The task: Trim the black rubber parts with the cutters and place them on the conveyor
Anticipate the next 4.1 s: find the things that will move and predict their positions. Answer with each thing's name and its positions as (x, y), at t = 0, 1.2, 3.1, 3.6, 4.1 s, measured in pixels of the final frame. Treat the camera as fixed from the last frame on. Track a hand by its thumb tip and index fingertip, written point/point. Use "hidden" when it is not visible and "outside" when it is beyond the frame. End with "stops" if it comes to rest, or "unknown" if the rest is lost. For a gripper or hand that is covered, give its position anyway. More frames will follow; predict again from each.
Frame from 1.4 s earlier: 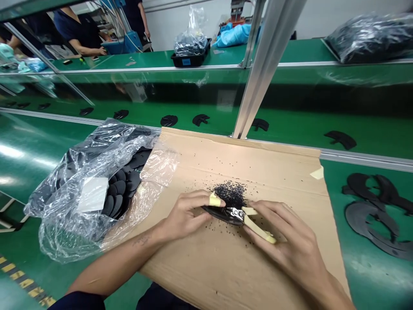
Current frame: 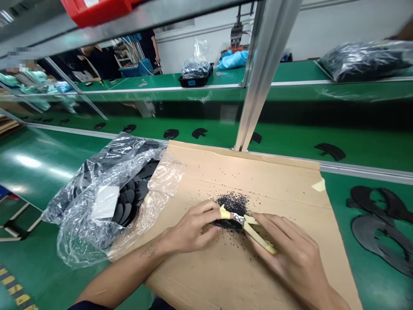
yellow-handled cutters: (249, 226) (254, 228) hidden hidden (289, 223)
stack of black rubber discs: (227, 224) (215, 135) stops
stack of black rubber discs: hidden hidden (193, 186) (217, 199) (242, 213)
curved black rubber piece: (199, 132) (209, 132) hidden hidden (195, 140)
left hand: (219, 223)/(235, 215) (211, 135)/(210, 131) (204, 178)/(209, 183) unknown
right hand: (255, 230)/(250, 216) (264, 233)/(259, 215) unknown

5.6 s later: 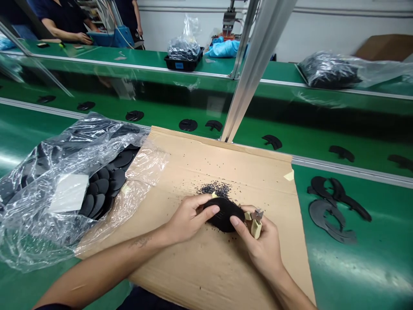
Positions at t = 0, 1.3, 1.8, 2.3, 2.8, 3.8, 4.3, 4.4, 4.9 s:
yellow-handled cutters: (256, 224) (244, 237) (243, 237) (253, 233) (239, 219) (241, 214) (243, 218) (241, 223) (246, 229)
stack of black rubber discs: (224, 214) (220, 226) (219, 229) (222, 224) (216, 213) (213, 216) (212, 206) (213, 209) (218, 212)
left hand: (219, 206)/(216, 212) (223, 228)/(229, 218) (221, 228)/(230, 219) (227, 241)/(231, 217) (215, 215)/(224, 208) (215, 219)/(225, 211) (213, 206)/(218, 197) (214, 208)/(216, 198) (200, 204)/(216, 203)
right hand: (231, 213)/(234, 213) (232, 227)/(226, 224) (231, 228)/(223, 223) (230, 224)/(227, 223) (234, 215)/(229, 205) (241, 209)/(235, 206) (232, 213)/(229, 204) (228, 217)/(226, 209) (234, 219)/(230, 212)

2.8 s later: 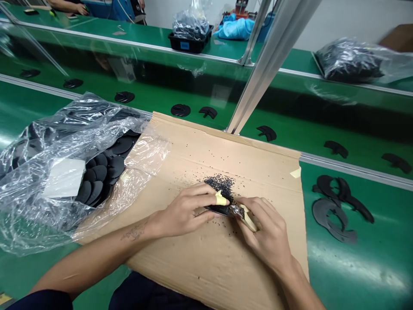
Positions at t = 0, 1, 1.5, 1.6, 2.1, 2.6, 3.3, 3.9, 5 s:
yellow-handled cutters: (244, 215) (246, 210) (248, 214) (247, 219) (251, 227) (245, 216) (244, 216) (243, 217) (248, 209)
stack of black rubber discs: (221, 208) (217, 211) (216, 200) (217, 204) (221, 206) (224, 215) (225, 218) (224, 218) (202, 140)
left hand: (220, 210)/(230, 203) (219, 214)/(230, 207) (218, 201)/(223, 192) (219, 202)/(221, 193) (204, 198)/(220, 198) (213, 206)/(228, 205) (212, 206)/(229, 207) (218, 214)/(228, 210) (194, 117)/(201, 142)
right hand: (238, 210)/(234, 201) (247, 205)/(240, 201) (237, 208)/(234, 199) (233, 212)/(231, 204) (239, 215)/(235, 208) (246, 208)/(238, 203) (245, 206)/(239, 202) (250, 206)/(239, 204) (258, 205)/(247, 195)

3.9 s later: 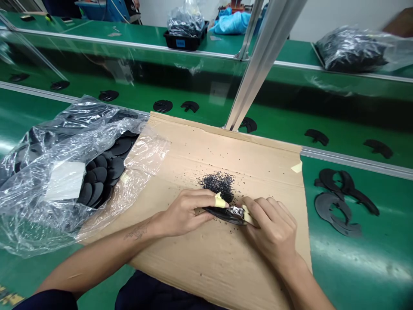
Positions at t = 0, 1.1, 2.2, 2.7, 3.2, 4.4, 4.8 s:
yellow-handled cutters: (244, 214) (249, 206) (247, 212) (246, 209) (246, 206) (259, 208) (249, 213)
stack of black rubber discs: (224, 215) (200, 137) (207, 112) stops
stack of black rubber discs: hidden hidden hidden hidden (136, 128) (221, 198) (222, 210)
curved black rubber piece: (190, 105) (190, 105) (195, 98) (193, 105) stops
left hand: (218, 211)/(228, 207) (190, 114)/(199, 140) (193, 97)/(192, 96) (202, 176)/(206, 185) (134, 128)/(140, 130) (208, 183)/(213, 170) (219, 200)/(220, 189)
right hand: (250, 202)/(239, 200) (258, 201)/(247, 192) (260, 207)/(245, 195) unknown

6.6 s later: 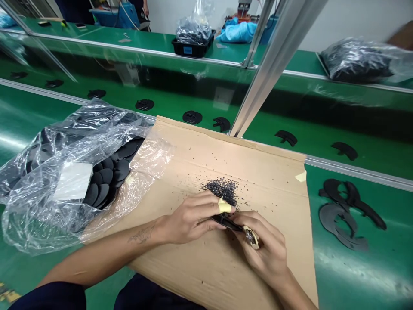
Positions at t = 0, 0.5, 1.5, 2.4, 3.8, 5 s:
yellow-handled cutters: (250, 237) (249, 237) (247, 246) (244, 221) (246, 218) (251, 225)
stack of black rubber discs: (227, 222) (224, 223) (215, 235) (219, 213) (216, 214) (220, 211)
left hand: (228, 226)/(237, 214) (229, 226)/(235, 216) (226, 227)/(226, 229) (223, 219)/(232, 210) (222, 218)/(231, 210) (215, 211)/(225, 206)
right hand: (237, 226)/(232, 223) (235, 226)/(229, 223) (236, 232)/(228, 234) (243, 215)/(235, 206) (249, 211)/(240, 207) (241, 217)/(240, 191)

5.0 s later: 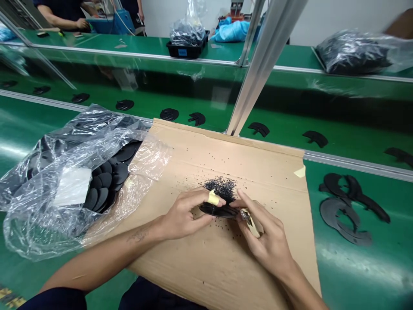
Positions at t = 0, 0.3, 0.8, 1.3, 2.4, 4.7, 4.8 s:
yellow-handled cutters: (248, 222) (248, 230) (248, 219) (241, 222) (246, 212) (237, 222) (244, 220)
stack of black rubber discs: (218, 210) (222, 213) (221, 217) (224, 224) (216, 211) (204, 114) (204, 114)
left hand: (213, 210)/(222, 205) (212, 210)/(224, 206) (214, 208)/(227, 206) (218, 217)/(227, 215) (218, 213)/(223, 204) (160, 178)/(166, 182) (127, 165)/(134, 170)
right hand: (240, 215)/(237, 189) (240, 220)/(231, 215) (245, 211)/(237, 203) (244, 213)/(233, 205) (247, 208)/(237, 197) (238, 220)/(229, 213) (240, 217)/(232, 209)

